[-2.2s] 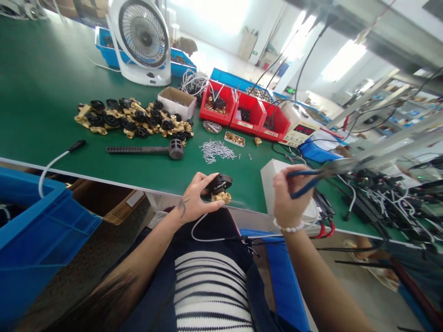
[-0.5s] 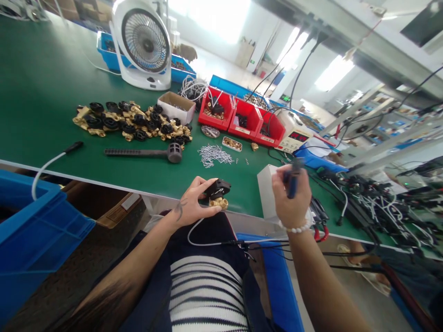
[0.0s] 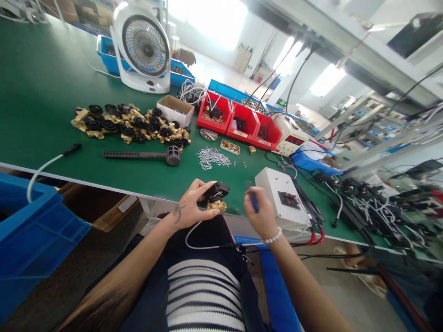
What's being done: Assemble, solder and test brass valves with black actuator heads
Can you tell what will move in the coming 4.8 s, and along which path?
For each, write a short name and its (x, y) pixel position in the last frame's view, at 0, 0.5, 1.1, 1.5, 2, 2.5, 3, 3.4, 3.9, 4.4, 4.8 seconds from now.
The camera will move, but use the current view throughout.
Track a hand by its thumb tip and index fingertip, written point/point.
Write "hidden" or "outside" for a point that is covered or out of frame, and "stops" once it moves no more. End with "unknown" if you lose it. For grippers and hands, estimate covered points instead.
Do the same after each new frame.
blue-handled pliers: (253, 197) (229, 198) (225, 194) (229, 191) (291, 187) (272, 194) (246, 194) (274, 188) (270, 200) (246, 201) (281, 200)
right hand: (254, 192)/(252, 189) (225, 200)/(222, 194) (226, 197)/(221, 192) (234, 194)/(233, 189) (263, 191)/(263, 186) (264, 192)/(265, 187) (253, 195)/(251, 191) (260, 192)/(258, 188) (262, 195)/(260, 192) (256, 199)/(250, 197) (262, 196)/(259, 193)

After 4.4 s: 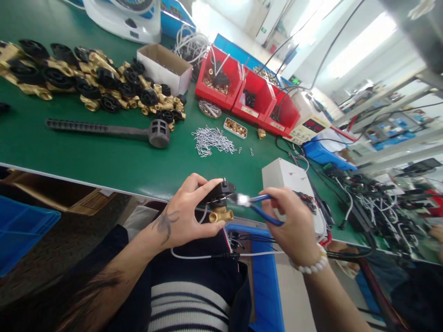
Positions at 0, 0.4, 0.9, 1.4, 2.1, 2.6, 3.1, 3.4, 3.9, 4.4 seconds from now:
blue-handled pliers: (253, 204) (308, 211) (261, 205) (286, 207) (309, 210) (262, 207) (261, 204) (245, 207) (314, 206) (243, 209)
right hand: (267, 203)/(260, 200) (277, 200)/(274, 196) (273, 202)/(268, 198) (275, 202)/(270, 199) (281, 200)/(277, 196) (276, 202)/(270, 200) (273, 202)/(265, 199) (269, 206)/(259, 204) (280, 200)/(276, 194) (269, 208)/(259, 205)

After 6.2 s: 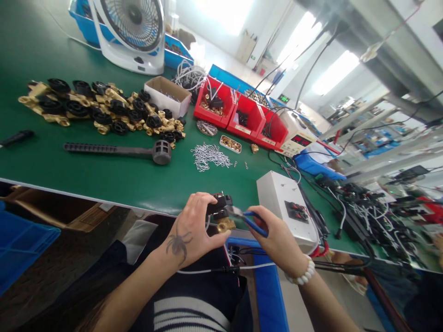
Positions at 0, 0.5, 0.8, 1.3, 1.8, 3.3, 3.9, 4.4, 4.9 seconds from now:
brass valve with black actuator head: (221, 211) (222, 211) (221, 210) (221, 210) (219, 211) (238, 224) (251, 250) (251, 251) (249, 241)
blue-handled pliers: (246, 219) (239, 224) (240, 224) (282, 223) (235, 223) (247, 206) stops
left hand: (223, 225)/(217, 202) (227, 227)/(219, 215) (226, 226)/(217, 216) (223, 226)/(215, 215) (222, 225)/(214, 215) (250, 236)/(235, 209) (274, 276)/(248, 227) (275, 286)/(249, 231) (268, 264)/(242, 216)
right hand: (249, 221)/(243, 214) (231, 232)/(220, 212) (235, 227)/(227, 210) (263, 218)/(258, 211) (247, 218)/(240, 215) (270, 212)/(262, 193) (279, 176)/(279, 178) (284, 174)/(283, 178) (289, 173)/(285, 180)

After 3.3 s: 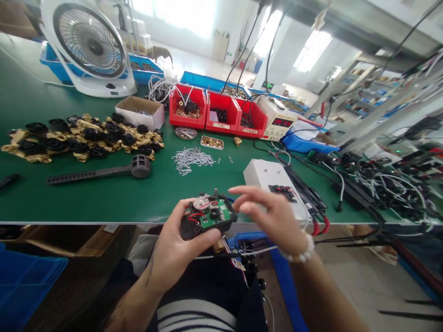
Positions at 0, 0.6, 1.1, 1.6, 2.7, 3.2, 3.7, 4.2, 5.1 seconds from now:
brass valve with black actuator head: (208, 218) (211, 238) (212, 240) (211, 231) (198, 224) (199, 224) (199, 224) (197, 221) (194, 225)
left hand: (215, 226)/(207, 204) (231, 258)/(209, 217) (234, 267)/(211, 221) (224, 248)/(208, 209) (181, 205)/(202, 201) (181, 208)/(201, 200) (178, 207)/(199, 203) (179, 206)/(192, 200) (176, 209)/(197, 210)
right hand: (236, 199)/(232, 183) (258, 164)/(261, 166) (262, 160)/(264, 165) (265, 159)/(266, 166) (263, 158)/(265, 168) (265, 158)/(265, 168) (266, 159)/(265, 169) (265, 152)/(266, 169) (263, 157)/(265, 167)

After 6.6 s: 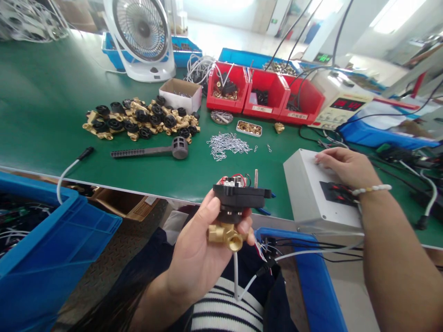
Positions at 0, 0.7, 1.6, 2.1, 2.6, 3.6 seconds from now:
brass valve with black actuator head: (235, 208) (235, 208) (219, 217) (201, 229) (231, 216) (244, 220)
left hand: (217, 197)/(239, 192) (214, 195)/(237, 196) (221, 214)/(256, 211) (201, 215)/(223, 224) (230, 205)/(269, 209) (237, 197)/(244, 193)
right hand: (313, 154)/(317, 160) (313, 156)/(317, 160) (308, 157)/(314, 161) (318, 154)/(318, 161) (316, 154)/(318, 161) (273, 253)/(263, 245)

